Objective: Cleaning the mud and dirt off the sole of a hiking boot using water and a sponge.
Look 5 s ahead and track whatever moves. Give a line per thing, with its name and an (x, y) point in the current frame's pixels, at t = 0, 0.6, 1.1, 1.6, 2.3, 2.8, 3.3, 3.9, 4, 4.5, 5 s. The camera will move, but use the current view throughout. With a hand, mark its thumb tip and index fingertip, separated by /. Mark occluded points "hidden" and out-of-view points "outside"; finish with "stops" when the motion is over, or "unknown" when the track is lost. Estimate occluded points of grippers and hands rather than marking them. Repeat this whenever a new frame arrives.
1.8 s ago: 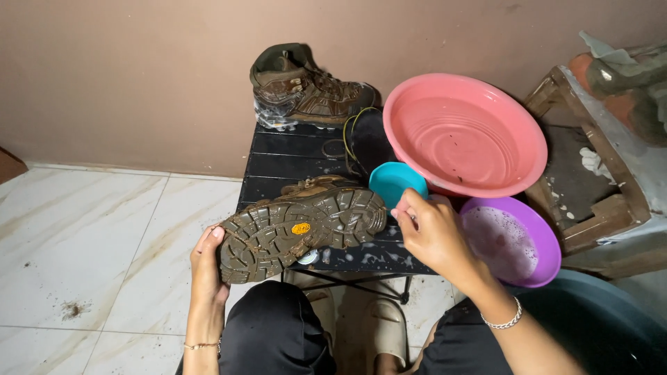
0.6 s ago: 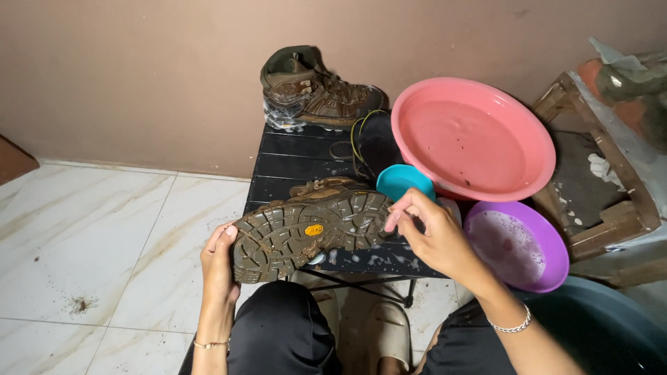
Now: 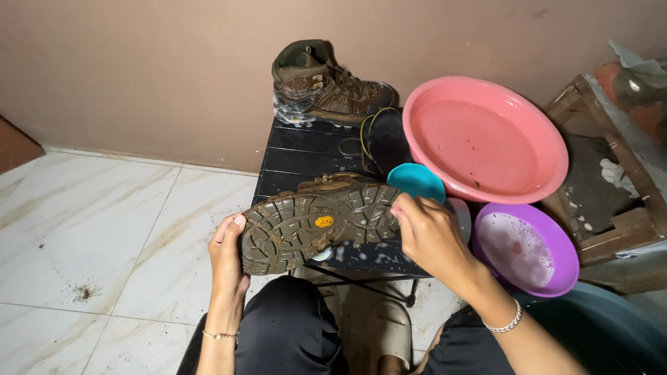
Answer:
right hand: (397, 211)/(398, 217) (398, 223)/(398, 222) (397, 225)/(394, 228) (391, 221)/(393, 228) (390, 218)/(389, 226) (363, 223)/(368, 230) (405, 205)/(409, 211) (356, 217)/(360, 219) (364, 211)/(369, 214) (363, 206)/(365, 210) (355, 209)/(360, 220)

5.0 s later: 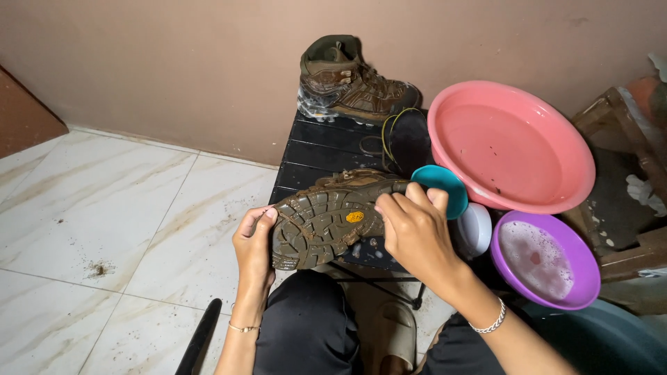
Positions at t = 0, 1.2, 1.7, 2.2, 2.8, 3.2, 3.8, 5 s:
left hand: (272, 211)/(275, 210) (273, 210)/(275, 209) (273, 210)/(275, 210) (275, 211)/(279, 213) (273, 210)/(275, 211) (270, 209)/(272, 208) (291, 200)/(282, 194) (315, 207)/(312, 206)
right hand: (381, 206)/(385, 218) (385, 220)/(386, 232) (380, 219)/(378, 223) (381, 209)/(380, 213) (375, 201)/(373, 214) (378, 205)/(377, 215) (343, 224)/(340, 224) (351, 217)/(347, 229)

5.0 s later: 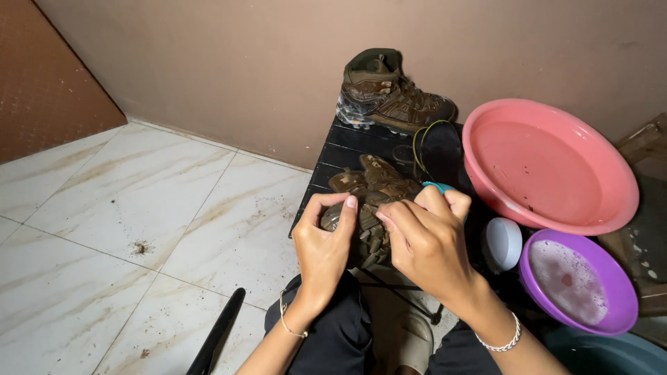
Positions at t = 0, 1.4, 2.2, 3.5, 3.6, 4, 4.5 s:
brown hiking boot: (372, 206) (355, 195) (360, 197) (398, 199) stops
small teal plastic bowl: (440, 189) (436, 234) (458, 218) (556, 158) stops
thin small picking stick: (373, 213) hidden hidden (396, 205) (399, 209) (399, 214) (394, 213)
left hand: (354, 199)/(350, 198) (274, 189)/(286, 205) (275, 189)/(281, 216) (379, 189)/(365, 190) (377, 191)/(364, 193) stops
right hand: (388, 208)/(383, 219) (446, 245)/(450, 244) (465, 224)/(468, 216) (411, 212)/(406, 216) (418, 215)/(411, 222) (412, 214)/(404, 220) (412, 219)/(402, 227)

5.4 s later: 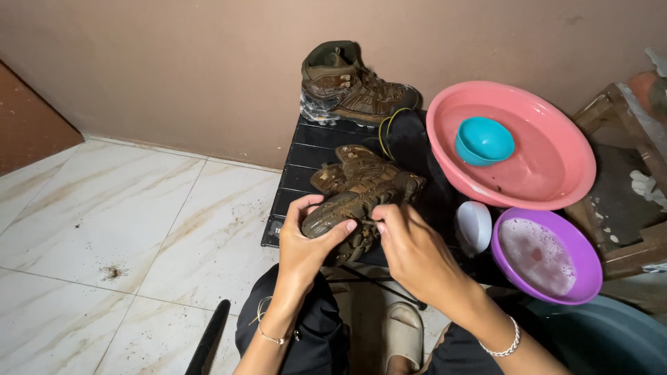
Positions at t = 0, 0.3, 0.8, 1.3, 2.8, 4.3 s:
thin small picking stick: (369, 221) (364, 222) (355, 224) (347, 225) hidden hidden
left hand: (358, 224)/(323, 200) (345, 209)/(326, 197) (320, 199)/(313, 199) (290, 192)/(301, 198) (283, 199)/(291, 199) (283, 202)/(291, 201)
right hand: (380, 226)/(373, 221) (376, 246)/(370, 244) (352, 231)/(357, 236) (355, 226)/(359, 230) (371, 223)/(378, 224) (371, 222)/(378, 228)

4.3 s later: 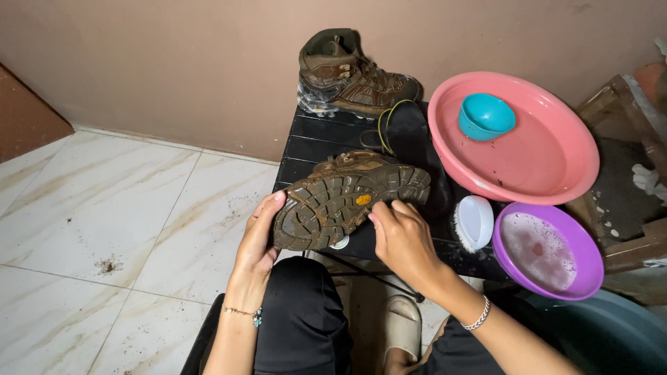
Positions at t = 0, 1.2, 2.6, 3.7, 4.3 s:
left hand: (280, 196)/(288, 196) (282, 195)/(288, 194) (280, 192)/(288, 197) (268, 188)/(282, 196) (271, 188)/(285, 199)
right hand: (370, 216)/(377, 223) (362, 224)/(365, 228) (360, 221)/(363, 227) (383, 207)/(385, 212) (383, 194)/(388, 202)

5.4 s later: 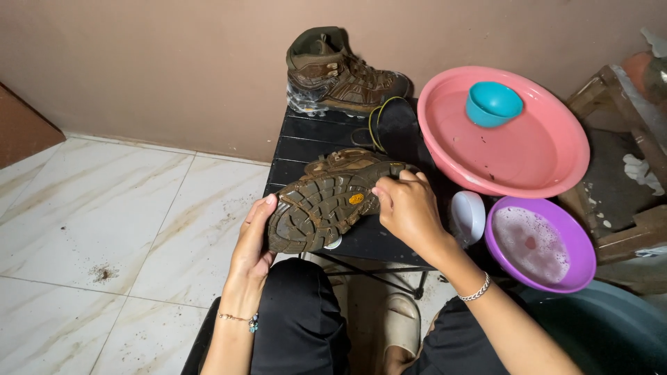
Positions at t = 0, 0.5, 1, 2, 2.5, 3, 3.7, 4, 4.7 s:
thin small picking stick: hidden hidden (313, 224) (338, 207) (331, 207) (326, 207) (316, 205) hidden hidden
left hand: (273, 198)/(280, 198) (275, 197)/(281, 198) (283, 198)/(285, 198) (297, 194)/(295, 193) (307, 195)/(301, 191) (308, 194)/(301, 192) (306, 195)/(300, 195) (311, 195)/(304, 195) (302, 195)/(295, 194)
right hand: (377, 190)/(385, 202) (370, 199)/(377, 214) (322, 221)/(327, 229) (344, 209)/(347, 215) (324, 206)/(333, 217) (332, 209)/(336, 220) (319, 206)/(324, 215) (325, 203)/(330, 216) (350, 201)/(350, 208)

